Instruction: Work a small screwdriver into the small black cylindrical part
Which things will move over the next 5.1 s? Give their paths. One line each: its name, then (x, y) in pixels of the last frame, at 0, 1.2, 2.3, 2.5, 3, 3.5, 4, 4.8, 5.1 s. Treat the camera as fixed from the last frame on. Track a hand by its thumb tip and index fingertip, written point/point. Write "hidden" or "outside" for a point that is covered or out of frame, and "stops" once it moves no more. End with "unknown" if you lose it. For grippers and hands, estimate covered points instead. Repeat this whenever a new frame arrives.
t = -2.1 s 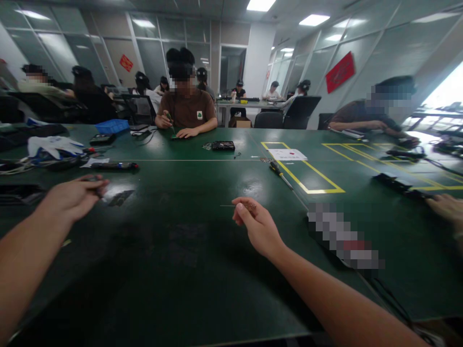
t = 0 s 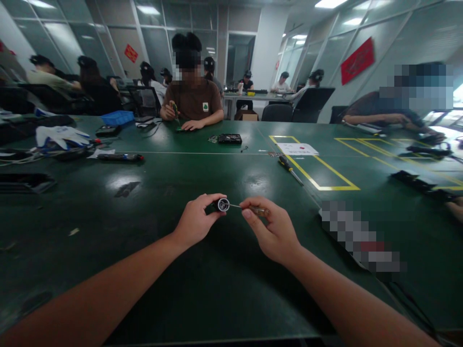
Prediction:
small black cylindrical part with silver rim: (221, 204) (214, 196) (217, 203) stops
left hand: (223, 212)/(227, 197) (217, 202)/(216, 189) (217, 206)/(222, 194) stops
right hand: (245, 211)/(240, 208) (240, 211)/(234, 205) (238, 214)/(229, 210) stops

